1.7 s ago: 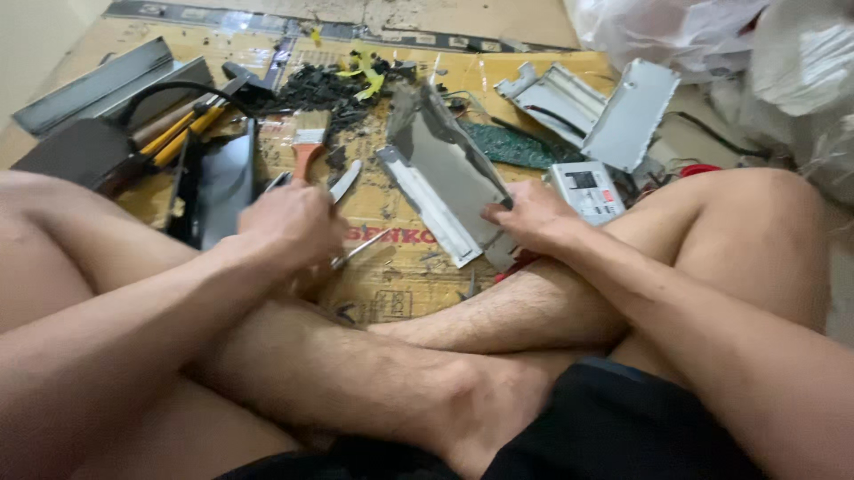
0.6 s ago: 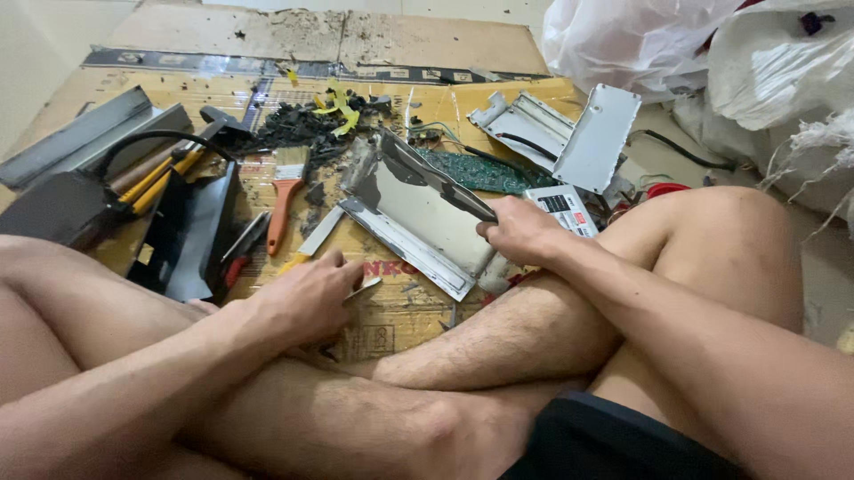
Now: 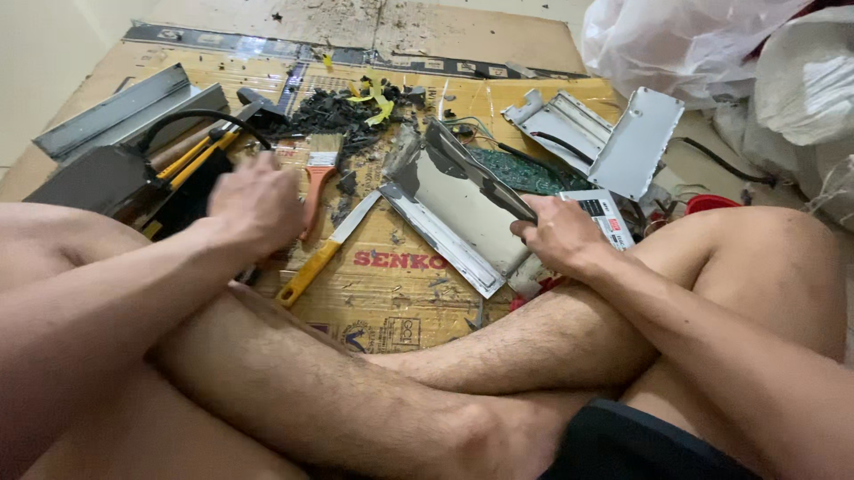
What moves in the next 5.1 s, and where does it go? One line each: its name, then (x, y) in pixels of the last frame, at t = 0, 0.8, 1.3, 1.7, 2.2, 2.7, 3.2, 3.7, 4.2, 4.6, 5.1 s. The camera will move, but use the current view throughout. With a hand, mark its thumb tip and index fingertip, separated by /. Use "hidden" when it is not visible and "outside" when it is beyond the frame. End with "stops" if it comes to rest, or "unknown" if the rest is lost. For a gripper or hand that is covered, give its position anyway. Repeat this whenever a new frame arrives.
gray metal casing with dark residue: (456, 211) (454, 210) (449, 208) (448, 209) (448, 204) (448, 207) (452, 206) (446, 209) (443, 206) (440, 218) (447, 211)
yellow-handled knife: (330, 247) (335, 223) (332, 237) (327, 238) (341, 238) (364, 275) (324, 228) (327, 238) (350, 256) (334, 245) (315, 246)
wooden-handled screwdriver: (312, 265) (254, 224) stops
left hand: (304, 207)/(287, 203) (372, 208)/(364, 224) (387, 228)/(370, 243) (375, 236)/(361, 242) (387, 223)/(367, 238) (422, 272)/(406, 288) (377, 224)/(373, 225) (402, 222)/(375, 239) (426, 242)/(399, 263) (405, 216)/(392, 224) (384, 224)/(371, 237)
right hand: (510, 226)/(520, 236) (503, 232)/(511, 236) (507, 235)/(512, 232) (503, 235)/(511, 232) (504, 232)/(508, 229) (499, 236)/(506, 230) (503, 235)/(508, 230) (503, 236)/(509, 230) (505, 234)/(513, 234) (494, 237)/(501, 240) (498, 235)/(501, 229)

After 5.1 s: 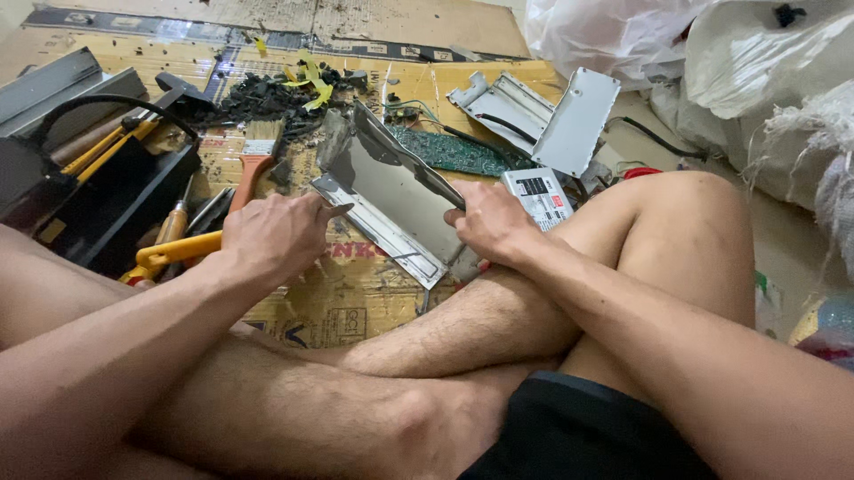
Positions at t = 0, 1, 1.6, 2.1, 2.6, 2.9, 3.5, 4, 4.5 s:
yellow-handled knife: (243, 236) (258, 252) (244, 251) (245, 250) (256, 245) (261, 244) (245, 237) (255, 252) (264, 254)
left hand: (321, 210)/(311, 225) (334, 243)/(322, 258) (316, 228)/(305, 245) (317, 231)/(305, 252) (332, 218)/(316, 236) (344, 227)/(324, 251) (323, 212)/(316, 234) (343, 245)/(326, 260) (346, 242)/(328, 258)

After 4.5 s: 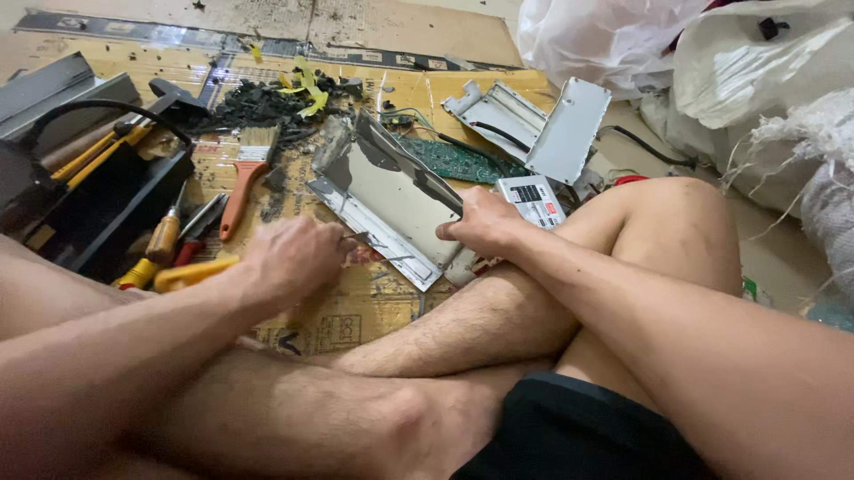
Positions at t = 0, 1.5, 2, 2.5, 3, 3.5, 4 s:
yellow-handled knife: (258, 260) (241, 245) (241, 248) (240, 245) (261, 259) (255, 259) (255, 264)
left hand: (341, 248)/(323, 264) (326, 221)/(307, 238) (326, 250)/(325, 257) (319, 228)/(312, 247) (340, 252)/(328, 269) (346, 244)/(329, 258) (333, 261)/(326, 269)

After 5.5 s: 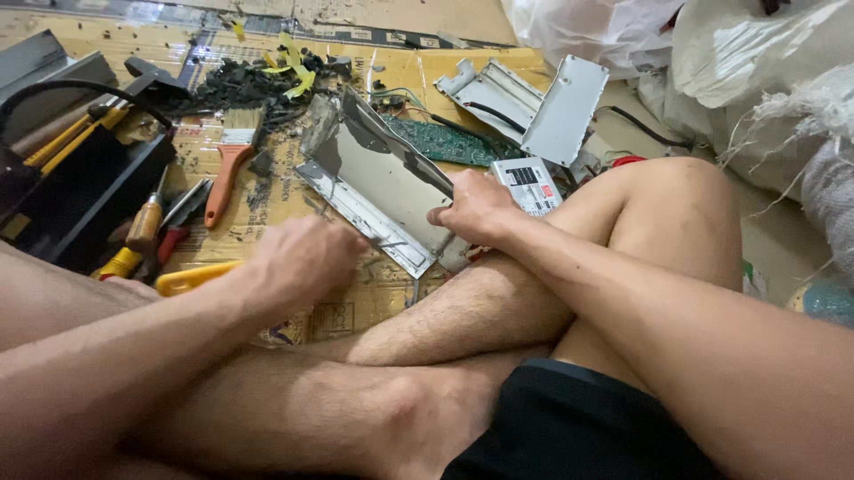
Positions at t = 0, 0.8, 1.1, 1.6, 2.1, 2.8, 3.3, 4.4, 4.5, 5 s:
yellow-handled knife: (260, 265) (260, 262) (245, 256) (245, 255) (236, 243) (258, 263) (278, 271) (286, 279) (287, 285) (220, 213)
left hand: (354, 256)/(335, 270) (352, 249)/(339, 264) (347, 238)/(336, 255) (339, 235)/(325, 255) (324, 237)/(314, 259) (331, 258)/(324, 267) (345, 281)/(341, 288) (337, 265)/(335, 275) (338, 275)/(336, 286) (291, 194)/(279, 215)

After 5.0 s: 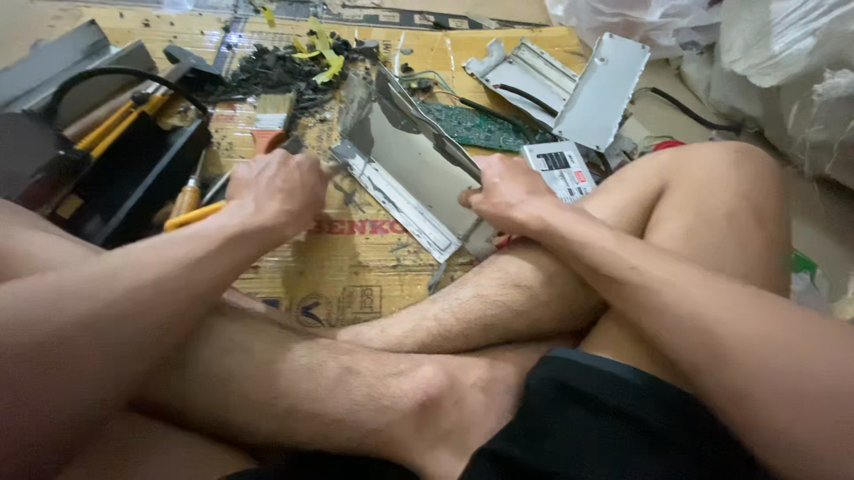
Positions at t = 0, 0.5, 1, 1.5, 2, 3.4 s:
gray metal casing with dark residue: (410, 167) (392, 189) (419, 178) (416, 176) (410, 181) (408, 183)
yellow-handled knife: (254, 195) (229, 220) (239, 211) (267, 227) (236, 221) (229, 216)
left hand: (320, 176)/(309, 198) (307, 207)/(302, 204) (327, 175)/(301, 205) (347, 222)/(335, 232) (314, 197)/(308, 223) (326, 185)/(300, 207)
right hand: (464, 197)/(473, 196) (429, 206)/(450, 196) (455, 201)/(476, 189) (453, 197)/(468, 184) (448, 200)/(465, 188) (450, 204)/(467, 190)

